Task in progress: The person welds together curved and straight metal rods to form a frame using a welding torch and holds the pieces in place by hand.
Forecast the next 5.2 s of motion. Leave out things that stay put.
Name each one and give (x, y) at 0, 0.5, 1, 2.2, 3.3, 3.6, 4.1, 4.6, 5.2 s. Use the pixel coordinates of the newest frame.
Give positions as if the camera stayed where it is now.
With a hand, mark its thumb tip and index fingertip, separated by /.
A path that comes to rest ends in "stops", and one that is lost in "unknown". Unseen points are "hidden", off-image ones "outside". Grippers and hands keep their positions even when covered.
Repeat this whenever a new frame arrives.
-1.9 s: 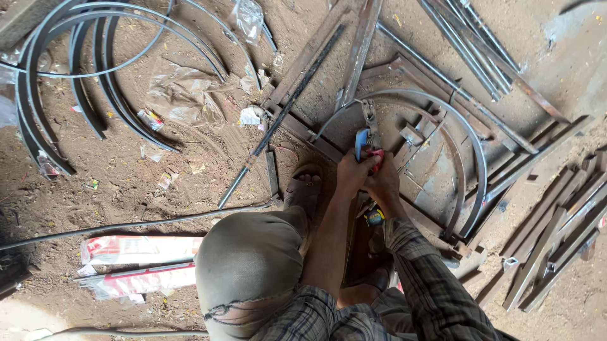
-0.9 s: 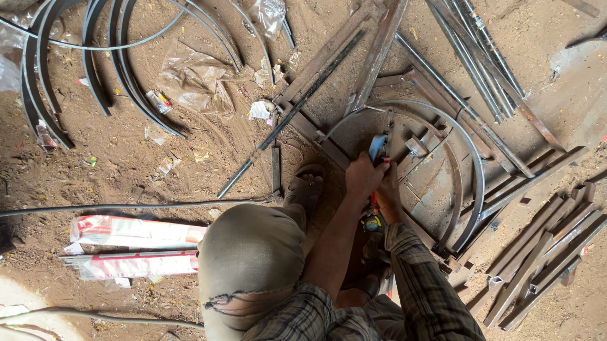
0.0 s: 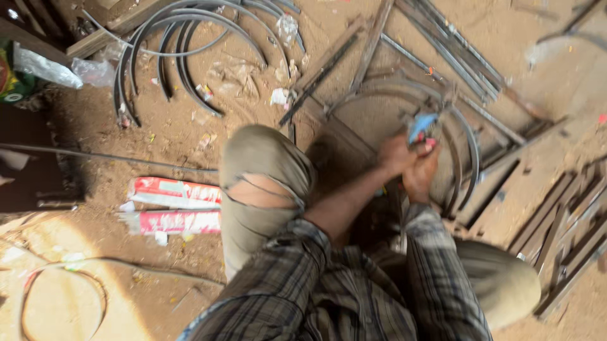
red and blue welding electrode holder: (425, 131) (419, 145) (386, 129) (379, 124) stops
left hand: (430, 148)/(413, 135) (421, 163)/(406, 154) (391, 139)/(385, 134) (384, 132)/(376, 130) stops
right hand: (411, 144)/(420, 140) (400, 164)/(420, 157) (379, 139)/(389, 137) (368, 135)/(377, 131) (366, 139)/(379, 133) (363, 144)/(371, 133) (365, 138)/(384, 132) (364, 140)/(369, 130) (367, 142)/(380, 133)

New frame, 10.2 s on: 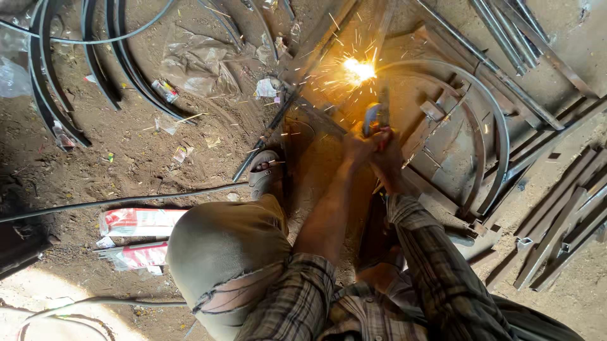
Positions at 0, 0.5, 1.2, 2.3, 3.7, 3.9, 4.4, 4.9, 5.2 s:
red and blue welding electrode holder: (378, 119) (374, 120) (373, 120) (373, 120) (377, 114) (371, 118) (386, 133) (383, 121) (379, 118)

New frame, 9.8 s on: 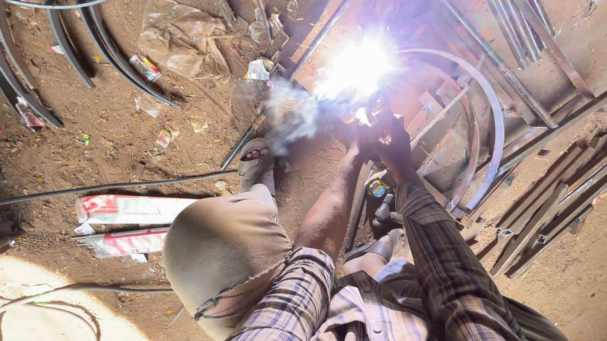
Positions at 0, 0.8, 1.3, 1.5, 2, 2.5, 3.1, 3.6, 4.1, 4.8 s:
red and blue welding electrode holder: (378, 107) (504, 155) outside outside outside outside (578, 225) (566, 241) (563, 272) (521, 264)
left hand: (384, 112)/(371, 118) (499, 173)/(483, 168) outside outside outside outside/(588, 193) (574, 236)/(560, 233) (483, 157)/(479, 128) (439, 94)/(484, 54) (452, 59)/(479, 42)
right hand: (373, 133)/(380, 111) (458, 193)/(489, 172) (530, 216)/(593, 172) (580, 230)/outside outside (538, 187)/(570, 165) (542, 246)/(547, 218) (536, 255)/(538, 249) (532, 274)/(533, 270) (484, 266)/(494, 265)

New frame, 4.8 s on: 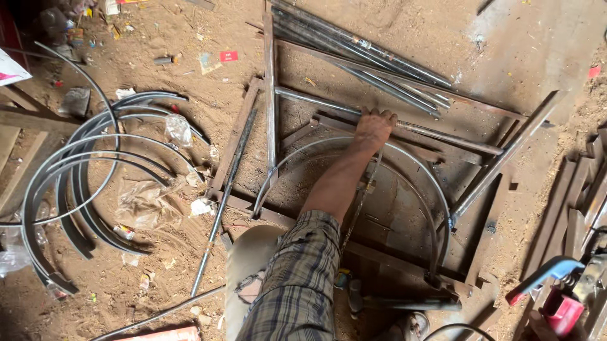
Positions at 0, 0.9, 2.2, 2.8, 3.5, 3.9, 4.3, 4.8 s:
red and blue welding electrode holder: (572, 289) (527, 262) (500, 212) stops
left hand: (378, 133)/(392, 112) (405, 172)/(398, 133) (411, 155)/(396, 145) stops
right hand: (528, 304)/(543, 299) (522, 289)/(534, 288) (495, 237)/(515, 237) (498, 237)/(515, 239) stops

